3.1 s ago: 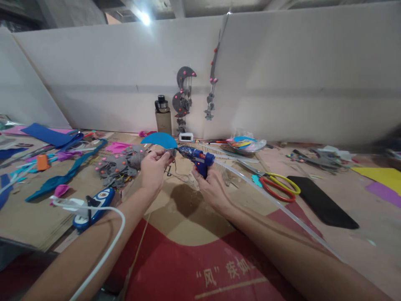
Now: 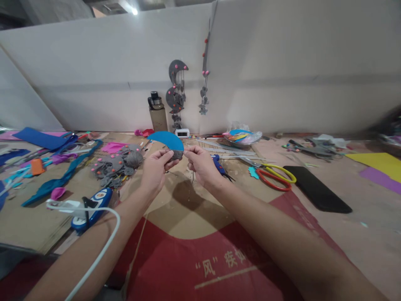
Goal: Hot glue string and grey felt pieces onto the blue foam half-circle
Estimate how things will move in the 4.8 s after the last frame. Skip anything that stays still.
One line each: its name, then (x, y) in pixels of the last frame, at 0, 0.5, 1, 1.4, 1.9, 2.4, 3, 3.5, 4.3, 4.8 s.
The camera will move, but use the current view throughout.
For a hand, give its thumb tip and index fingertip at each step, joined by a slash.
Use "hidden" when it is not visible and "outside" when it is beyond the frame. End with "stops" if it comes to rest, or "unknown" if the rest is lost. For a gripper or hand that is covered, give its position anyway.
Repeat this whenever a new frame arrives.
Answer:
blue and grey crescent cutout with string: (169, 140) (171, 141) (179, 141) (179, 143) (187, 146) (186, 145) (172, 142) (176, 145) (178, 146) (179, 147)
blue hot glue gun: (217, 164) (217, 164) (217, 164) (217, 164) (217, 164) (217, 164) (204, 159) (201, 157) (195, 153) (193, 155)
left hand: (175, 151)/(173, 152) (172, 151)/(174, 151) (161, 152)/(164, 158) (187, 163)/(181, 158) (179, 156)/(176, 158) (177, 153)/(175, 154) (165, 148)/(164, 149) (169, 152)/(168, 153) (175, 154)/(173, 156) (176, 155)/(173, 158)
right hand: (184, 151)/(187, 153) (184, 152)/(188, 154) (189, 150)/(193, 151) (190, 152)/(191, 153) (182, 154)/(177, 156) (183, 156)/(178, 155) (207, 152)/(210, 154) unknown

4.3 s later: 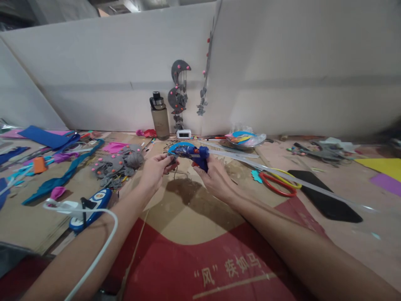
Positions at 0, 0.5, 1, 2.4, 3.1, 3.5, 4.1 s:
blue hot glue gun: (196, 156) (194, 157) (195, 157) (209, 160) (217, 168) stops
left hand: (175, 156)/(174, 158) (177, 157)/(174, 159) (175, 156)/(172, 158) (168, 150)/(166, 152) (172, 152)/(171, 151) stops
right hand: (195, 165)/(193, 159) (195, 167)/(193, 160) (195, 166)/(194, 159) (211, 166)/(216, 168) (176, 153)/(177, 155) (181, 154)/(181, 155) (184, 152)/(183, 154)

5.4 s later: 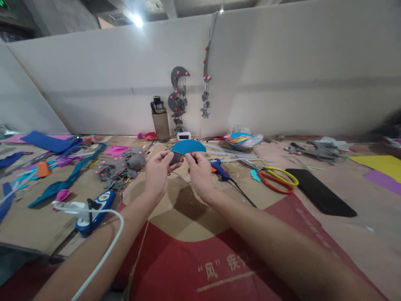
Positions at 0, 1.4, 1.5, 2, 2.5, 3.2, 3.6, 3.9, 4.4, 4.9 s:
blue and grey crescent cutout with string: (187, 147) (188, 149) (188, 150) (191, 149) (175, 149) (171, 148) (168, 147) (154, 144) (169, 143) (178, 149)
blue hot glue gun: (217, 167) (217, 167) (217, 167) (217, 167) (217, 167) (217, 167) (217, 167) (217, 167) (210, 169) (221, 153)
left hand: (175, 153)/(174, 153) (173, 152)/(172, 153) (173, 152)/(171, 154) (181, 160)/(178, 157) (182, 160)/(178, 162) (180, 157)/(175, 160) (176, 156)/(174, 157) (166, 151)/(161, 151) (177, 152)/(177, 153) (184, 160)/(183, 160)
right hand: (187, 153)/(185, 159) (186, 154)/(186, 159) (185, 155)/(185, 159) (188, 154)/(187, 159) (184, 158)/(181, 159) (186, 157)/(185, 161) (182, 159)/(181, 162) (177, 176)/(176, 182) (217, 170)/(220, 171) (215, 164)/(216, 155)

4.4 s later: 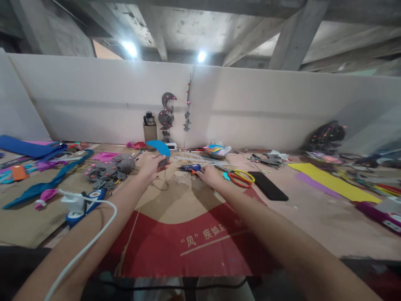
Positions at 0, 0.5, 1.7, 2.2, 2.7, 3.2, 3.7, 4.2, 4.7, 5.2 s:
blue and grey crescent cutout with string: (160, 148) (167, 153) (164, 154) (164, 154) (164, 154) (161, 152) (158, 150) (164, 152) (164, 154) (160, 151)
blue hot glue gun: (192, 169) (200, 155) (183, 162) (183, 164) (182, 163) (183, 163) (185, 162) (184, 162) (186, 161) (191, 163)
left hand: (166, 155)/(166, 156) (172, 162)/(171, 163) (170, 163)/(167, 165) (170, 164)/(166, 165) (170, 163)/(166, 165) (168, 160)/(165, 162) (166, 159)/(164, 160) (170, 161)/(167, 163) (170, 162)/(167, 165) (166, 159)/(164, 161)
right hand: (198, 172)/(200, 173) (196, 166)/(197, 159) (182, 172)/(181, 165) (183, 173)/(181, 167) (183, 173)/(181, 167) (183, 172)/(183, 167) (184, 171)/(184, 167) (183, 172)/(182, 165) (184, 171)/(185, 167) (191, 171)/(193, 172)

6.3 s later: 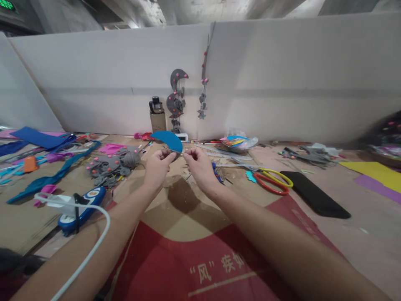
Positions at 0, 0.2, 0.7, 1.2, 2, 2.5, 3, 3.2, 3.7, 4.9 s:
blue and grey crescent cutout with string: (169, 140) (170, 140) (171, 141) (171, 140) (175, 146) (190, 146) stops
left hand: (177, 153)/(175, 155) (179, 153)/(177, 154) (181, 154)/(179, 155) (181, 154)/(179, 152) (185, 159)/(180, 160) (183, 157)/(181, 160) (181, 155)/(179, 154) (182, 156)/(180, 154) (180, 153)/(179, 153) (174, 151)/(175, 152)

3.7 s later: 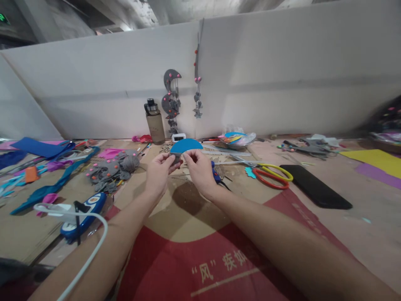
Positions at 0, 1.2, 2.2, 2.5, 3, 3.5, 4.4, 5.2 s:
blue and grey crescent cutout with string: (186, 146) (187, 146) (190, 147) (180, 152) (171, 146) (172, 147) (169, 148) (155, 142)
left hand: (177, 155)/(176, 155) (170, 153)/(172, 154) (180, 159)/(177, 158) (181, 161)/(180, 160) (176, 156)/(175, 158) (178, 157)/(175, 159) (174, 155)/(171, 158) (162, 148)/(159, 150)
right hand: (185, 154)/(184, 157) (182, 153)/(182, 157) (187, 153)/(187, 158) (182, 157)/(180, 159) (182, 158)/(185, 155) (184, 157)/(187, 154) (185, 156)/(182, 155) (178, 160)/(182, 169)

